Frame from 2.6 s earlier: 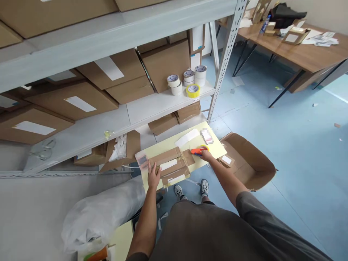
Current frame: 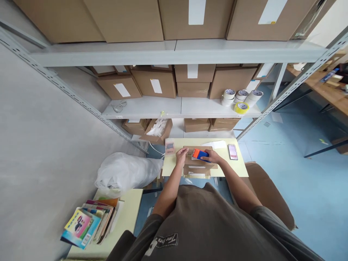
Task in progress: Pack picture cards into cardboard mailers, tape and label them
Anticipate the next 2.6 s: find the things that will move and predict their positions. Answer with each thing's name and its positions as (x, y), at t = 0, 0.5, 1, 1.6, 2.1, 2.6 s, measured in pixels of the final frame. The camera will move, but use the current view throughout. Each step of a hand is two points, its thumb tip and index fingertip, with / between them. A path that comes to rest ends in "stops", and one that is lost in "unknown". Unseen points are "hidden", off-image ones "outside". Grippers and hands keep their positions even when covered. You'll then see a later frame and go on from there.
left hand: (189, 149)/(188, 149) (188, 148)/(187, 148) (178, 150)/(177, 150) (177, 150)/(176, 150) (178, 153)/(177, 154) (184, 153)/(181, 152)
right hand: (201, 158)/(203, 155) (200, 153)/(206, 156) (203, 152)/(210, 154) (205, 152)/(210, 154) (201, 153)/(207, 155) (201, 153)/(206, 154)

